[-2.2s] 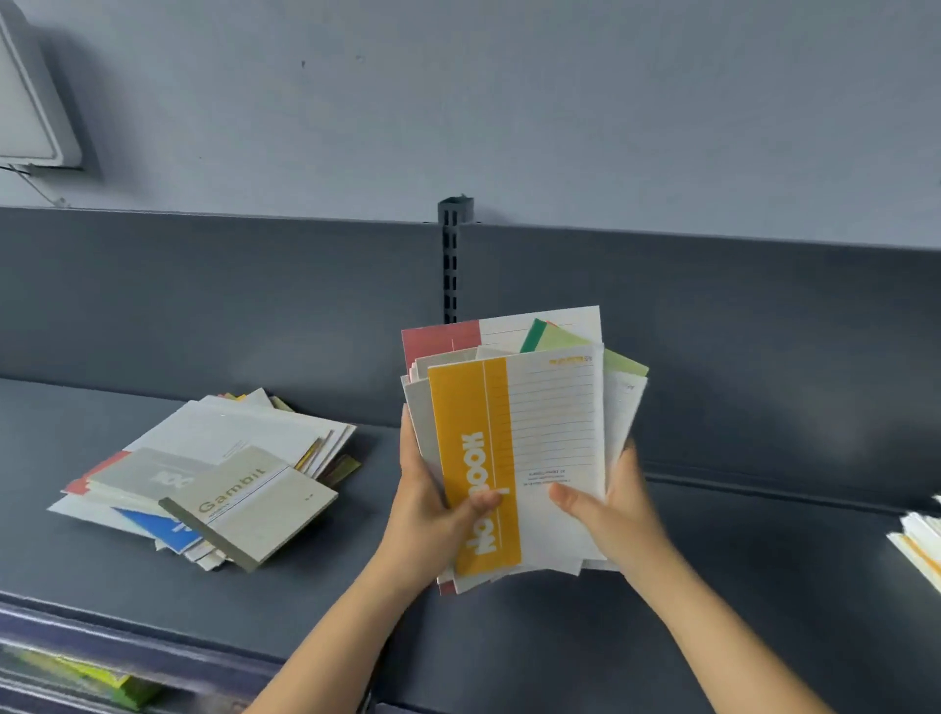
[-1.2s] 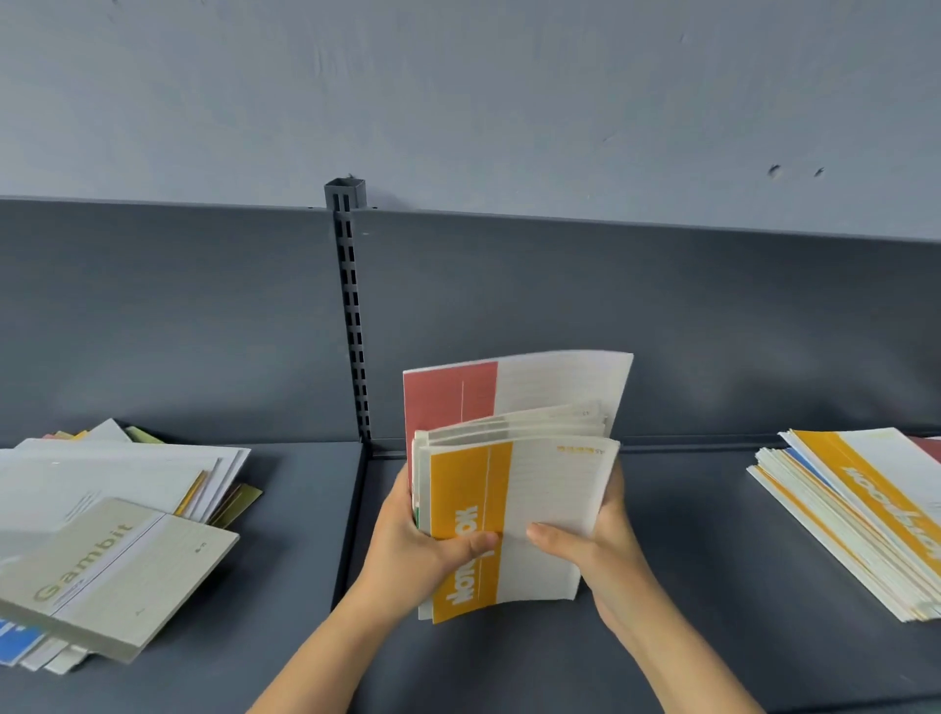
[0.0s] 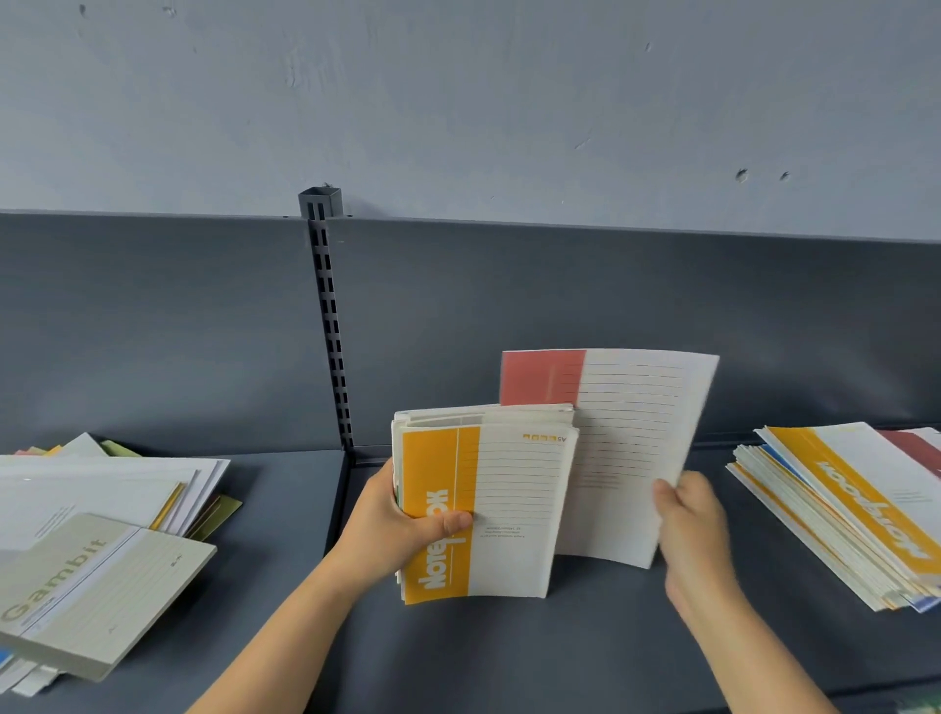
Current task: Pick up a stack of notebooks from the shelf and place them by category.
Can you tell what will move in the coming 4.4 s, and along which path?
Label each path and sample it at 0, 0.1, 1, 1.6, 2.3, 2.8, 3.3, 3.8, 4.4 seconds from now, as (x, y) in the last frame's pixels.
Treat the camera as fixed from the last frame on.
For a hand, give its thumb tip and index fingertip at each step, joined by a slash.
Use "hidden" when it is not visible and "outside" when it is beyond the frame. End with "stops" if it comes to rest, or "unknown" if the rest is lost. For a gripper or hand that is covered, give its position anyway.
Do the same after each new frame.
large red and white notebook: (610, 449) (660, 449) (499, 387) (505, 383) (505, 382) (506, 375) (503, 379) (500, 364) (504, 362)
yellow and white notebooks: (482, 509) (482, 510) (488, 513) (488, 513) (569, 503) (667, 464) (712, 430) (516, 419) (508, 407)
grey and white notebooks: (482, 415) (483, 415) (485, 426) (489, 422) (444, 448) (488, 447) (488, 452) (493, 471) (517, 474)
small green Gambit notebooks: hidden hidden hidden hidden (440, 539) (459, 531) stops
left hand: (475, 517)/(452, 466) (475, 518)/(454, 467) (473, 519)/(451, 469) (469, 520)/(456, 467) (473, 512)/(452, 463) (471, 510)/(450, 460) (475, 520)/(458, 463) (472, 528)/(465, 478) (471, 536)/(464, 472)
right hand: (657, 484)/(650, 488) (712, 487)/(706, 493) (566, 456)/(552, 434) (534, 491)/(565, 476) (597, 509)/(602, 475) (685, 485)/(697, 443) (724, 456)/(748, 412) (548, 470)/(547, 439) (557, 468)/(561, 440)

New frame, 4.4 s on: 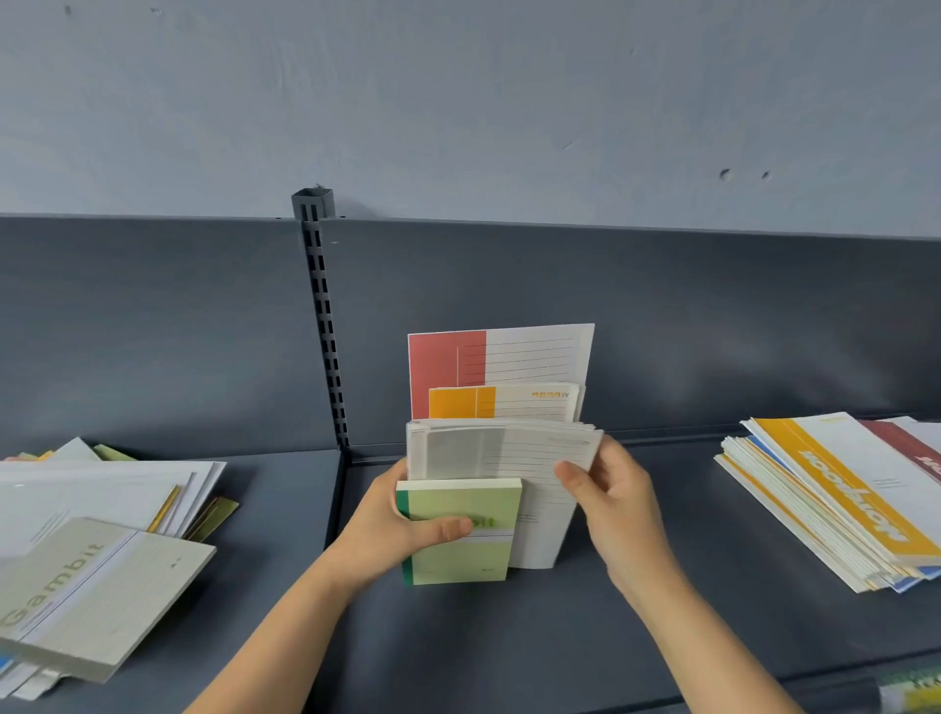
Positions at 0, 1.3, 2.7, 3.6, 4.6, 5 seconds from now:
large red and white notebook: (500, 359) (499, 356) (509, 361) (518, 374) (859, 312) outside
yellow and white notebooks: (504, 403) (483, 425) (495, 392) (494, 409) hidden hidden
grey and white notebooks: (515, 468) (623, 453) (492, 432) (489, 465) outside outside
small green Gambit notebooks: (460, 530) (463, 527) (472, 523) (569, 539) outside outside
left hand: (471, 530)/(462, 468) (469, 526)/(464, 488) (479, 517)/(452, 453) (485, 510)/(482, 481) (882, 471)/(854, 457) outside
right hand: (553, 462)/(557, 434) (638, 457)/(639, 414) (507, 535)/(534, 483) (572, 547)/(584, 510) outside outside

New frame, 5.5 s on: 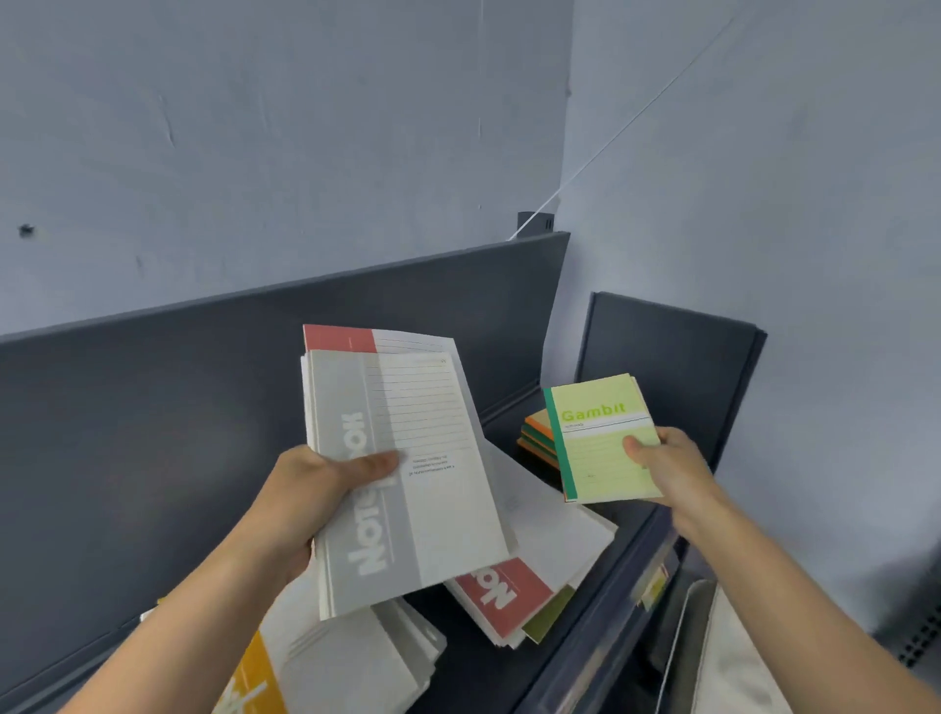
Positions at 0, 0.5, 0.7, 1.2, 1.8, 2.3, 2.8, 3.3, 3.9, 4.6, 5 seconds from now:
large red and white notebook: (382, 342) (469, 305) (477, 305) (386, 299) outside outside (342, 571) (495, 536) (519, 528) hidden hidden
grey and white notebooks: (404, 471) (433, 443) (437, 445) (385, 466) (256, 521) (312, 618) (291, 640) (291, 640) (291, 640) hidden hidden
small green Gambit notebooks: (603, 439) (580, 436) (580, 440) (582, 433) (582, 433) (582, 433) (582, 433) (582, 433) (582, 433) hidden hidden
left hand: (404, 461)/(397, 447) (476, 430)/(444, 418) (471, 435)/(451, 421) (422, 464)/(391, 439) (26, 602)/(83, 604) outside (261, 556)/(283, 560) (316, 622)/(307, 651) outside unknown
right hand: (625, 436)/(623, 435) (600, 420)/(599, 431) (605, 423)/(607, 430) (455, 447)/(444, 426) (298, 503)/(291, 488) (328, 601)/(344, 581) (435, 536)/(419, 524) (541, 515)/(551, 505) (373, 539)/(352, 504) unknown

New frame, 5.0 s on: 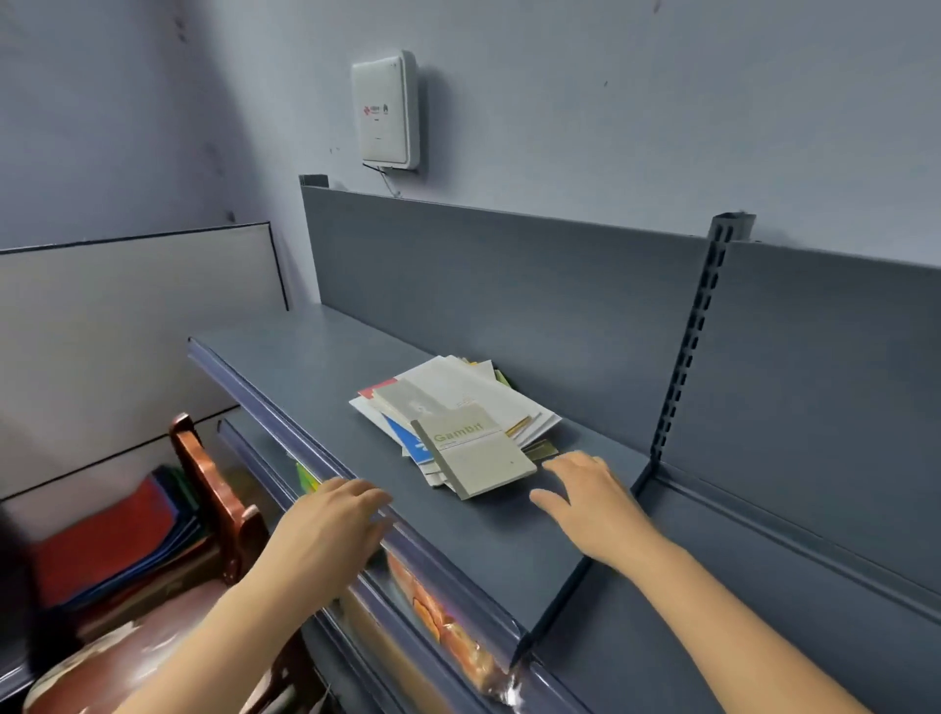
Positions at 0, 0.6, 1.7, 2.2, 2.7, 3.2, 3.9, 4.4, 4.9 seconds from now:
mixed notebook stack with beige Gambit pad: (459, 427) (457, 419) (450, 425) (495, 375) (534, 379) (547, 389) (543, 387) (541, 397) (717, 453)
large red and white notebook: hidden hidden hidden (442, 296) (539, 305) (566, 328) (553, 331) (557, 338) (757, 368)
left hand: (404, 509)/(407, 480) (413, 403)/(390, 433) (428, 385)/(409, 390) (475, 372)/(443, 331) (498, 404)/(487, 354) (513, 426)/(504, 370) (524, 426)/(498, 369) (521, 442)/(499, 397) (657, 508)/(632, 428)
right hand: (531, 483)/(540, 461) (468, 432)/(487, 412) (474, 426)/(483, 418) (518, 405)/(561, 375) (541, 438)/(585, 391) (547, 470)/(590, 409) (545, 468)/(587, 409) (555, 473)/(593, 426) (706, 558)/(783, 514)

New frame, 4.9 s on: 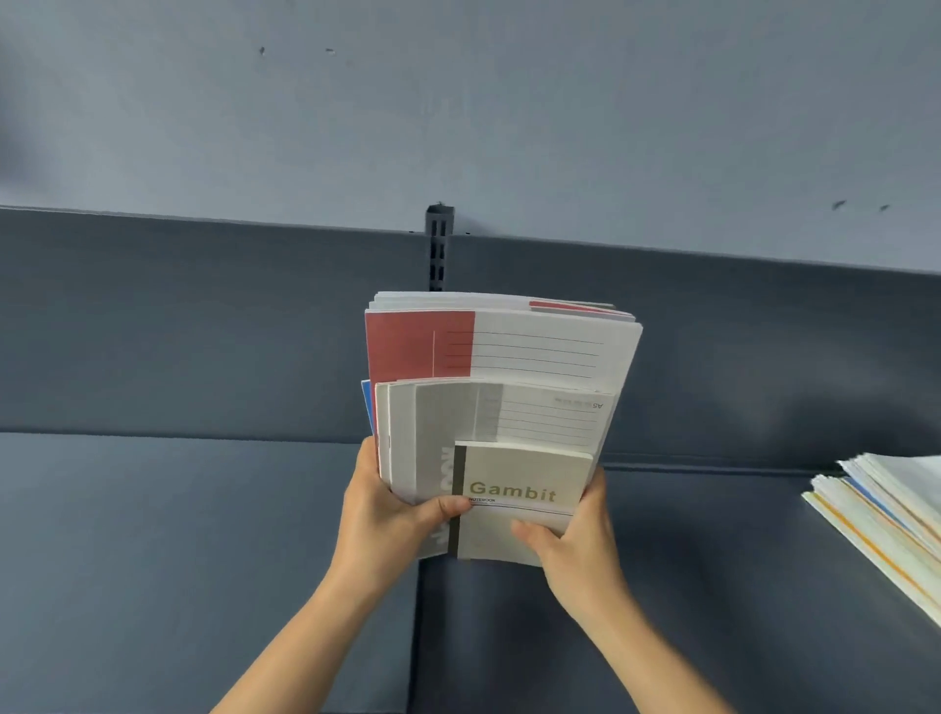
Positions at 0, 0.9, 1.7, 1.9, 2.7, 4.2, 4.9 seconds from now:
mixed notebook stack with beige Gambit pad: (497, 434) (715, 484) (727, 488) (732, 490) (745, 507) (678, 493) (694, 486)
large red and white notebook: (500, 349) (709, 417) (713, 408) (723, 420) (797, 428) (937, 467) (691, 367)
large grey and white notebook: hidden hidden hidden hidden (664, 406) (679, 415) (695, 408)
left hand: (469, 506)/(420, 441) (712, 559)/(649, 483) (705, 556)/(660, 485) (726, 561)/(660, 479) (732, 559)/(674, 478) (680, 558)/(643, 497) (663, 548)/(620, 474)
right hand: (516, 524)/(553, 460) (739, 576)/(773, 496) (756, 486)/(775, 436) (769, 478)/(798, 463) (834, 426)/(852, 404) outside (820, 447)/(748, 448)

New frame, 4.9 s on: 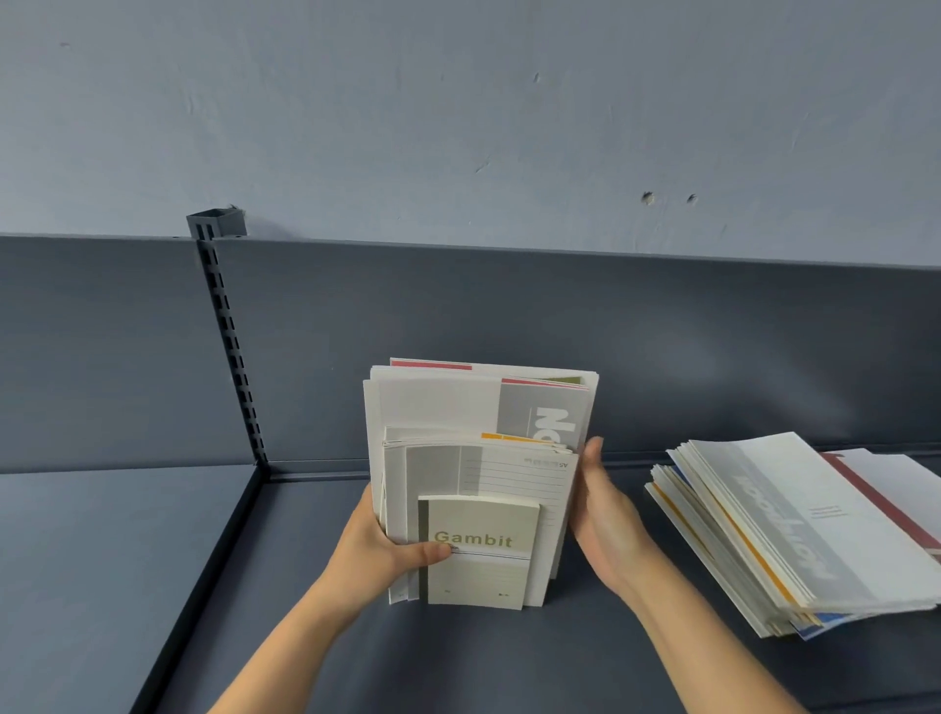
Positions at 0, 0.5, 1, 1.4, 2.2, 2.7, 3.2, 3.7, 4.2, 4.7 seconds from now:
large red and white notebook: (478, 365) (472, 367) (469, 361) (447, 362) (471, 365) (464, 369) (474, 367) (477, 369) hidden hidden
large grey and white notebook: (482, 408) (492, 412) (551, 422) (594, 440) (795, 423) (613, 411) hidden hidden hidden hidden
large red and white notebook: hidden hidden hidden hidden (515, 403) (515, 410) (510, 406) (551, 416) (638, 479) (750, 427)
left hand: (449, 557)/(419, 481) (454, 562)/(430, 488) (459, 565)/(428, 477) (463, 565)/(431, 483) (453, 557)/(431, 493) (455, 560)/(431, 483) (457, 555)/(438, 489) (462, 566)/(443, 495) (459, 559)/(445, 503) (444, 553)/(432, 501)
right hand: (584, 441)/(530, 445) (545, 418)/(568, 376) (605, 414)/(601, 396) (631, 434)/(629, 417) (855, 449)/(860, 455) (612, 440)/(594, 427) (586, 447)/(588, 442) (610, 443)/(605, 445) (667, 504)/(663, 483) (737, 477)/(742, 460)

